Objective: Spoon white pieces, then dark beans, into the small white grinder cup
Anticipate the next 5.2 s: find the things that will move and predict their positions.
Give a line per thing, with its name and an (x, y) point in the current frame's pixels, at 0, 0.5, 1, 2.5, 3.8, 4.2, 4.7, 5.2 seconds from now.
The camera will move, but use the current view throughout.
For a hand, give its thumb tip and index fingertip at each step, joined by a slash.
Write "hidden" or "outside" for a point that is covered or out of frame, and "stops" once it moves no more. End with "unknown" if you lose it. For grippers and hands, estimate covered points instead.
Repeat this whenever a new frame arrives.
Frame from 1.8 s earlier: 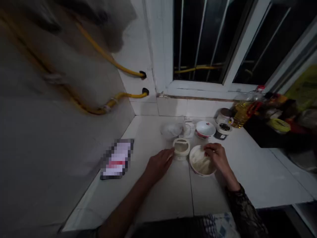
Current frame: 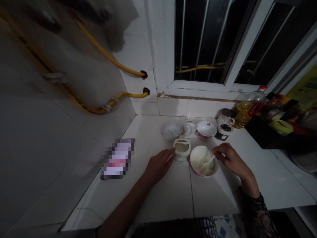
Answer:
small white plastic spoon: (209, 161) (210, 160) (209, 159) (207, 147) (203, 160) (207, 157) (204, 146) (195, 144)
right hand: (216, 153)/(212, 156) (217, 151)/(214, 154) (217, 151)/(215, 153) (217, 141)/(215, 143) (208, 155)/(205, 158) (215, 150)/(213, 150) (214, 143)/(213, 143) (207, 145)/(202, 146)

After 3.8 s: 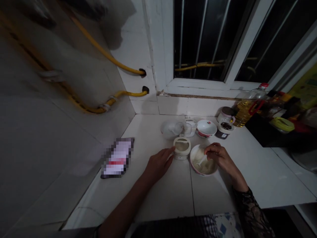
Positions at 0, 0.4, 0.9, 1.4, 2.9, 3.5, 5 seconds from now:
small white plastic spoon: (203, 159) (207, 156) (204, 145) (195, 142) (207, 154) (208, 151) (201, 159)
right hand: (209, 153)/(205, 156) (216, 148)/(214, 149) (214, 141)/(213, 141) (207, 143)/(202, 144) (215, 147)/(213, 148) (217, 146)/(215, 147) (206, 153)/(203, 155)

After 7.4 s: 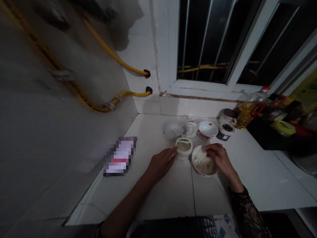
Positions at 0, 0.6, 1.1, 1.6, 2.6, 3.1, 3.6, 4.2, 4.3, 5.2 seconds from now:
small white plastic spoon: (201, 158) (210, 159) (211, 161) (211, 159) (210, 150) (187, 148) (210, 150) (206, 156) (206, 156) (208, 152)
right hand: (208, 150)/(204, 153) (216, 151)/(214, 153) (217, 152)/(215, 153) (219, 150)/(216, 151) (219, 145)/(217, 145) (200, 151)/(189, 151) (217, 146)/(213, 148) (214, 149)/(212, 150) (215, 149)/(213, 150) (216, 147)/(214, 147)

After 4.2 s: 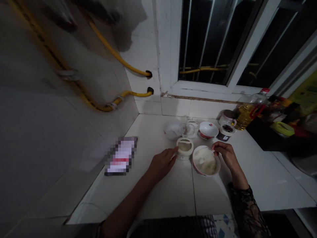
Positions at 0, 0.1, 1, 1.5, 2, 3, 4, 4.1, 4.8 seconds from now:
small white plastic spoon: (206, 157) (207, 157) (208, 152) (198, 142) (208, 149) (206, 162) (207, 155) (208, 153) (210, 151)
right hand: (215, 149)/(212, 151) (215, 149)/(213, 150) (216, 147)/(215, 147) (210, 139)/(207, 140) (218, 143)/(216, 146) (212, 154)/(210, 155) (217, 148)/(215, 149) (217, 148)/(215, 148) (218, 146)/(216, 146)

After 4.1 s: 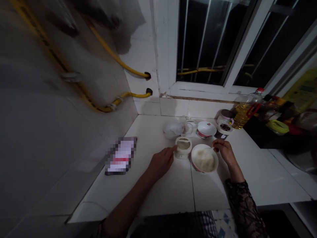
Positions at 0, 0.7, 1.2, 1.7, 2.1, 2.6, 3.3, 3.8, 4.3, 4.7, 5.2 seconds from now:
small white plastic spoon: (206, 151) (208, 149) (191, 144) (197, 141) (206, 148) (201, 154) (201, 156) (205, 152) (207, 150) (203, 144) (194, 142)
right hand: (215, 146)/(213, 146) (216, 144)/(214, 144) (201, 143)/(197, 144) (209, 140)/(207, 141) (211, 148)/(207, 149) (208, 148)/(204, 149) (209, 149)/(207, 150) (214, 146)/(212, 147) (215, 144)/(213, 146) (212, 140)/(211, 141) (207, 143)/(202, 145)

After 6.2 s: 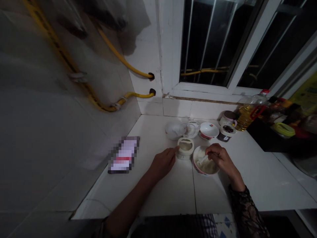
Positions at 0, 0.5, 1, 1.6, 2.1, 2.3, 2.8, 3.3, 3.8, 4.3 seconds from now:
small white plastic spoon: (203, 159) (208, 155) (209, 149) (191, 146) (210, 154) (206, 158) (204, 161) (207, 155) (208, 153) (203, 146)
right hand: (210, 154)/(206, 157) (217, 148)/(215, 148) (218, 145)/(216, 145) (205, 150)/(198, 150) (219, 150)/(214, 151) (214, 153)/(210, 157) (211, 153)/(207, 156) (215, 149)/(213, 151) (216, 149)/(214, 150) (213, 143)/(212, 144)

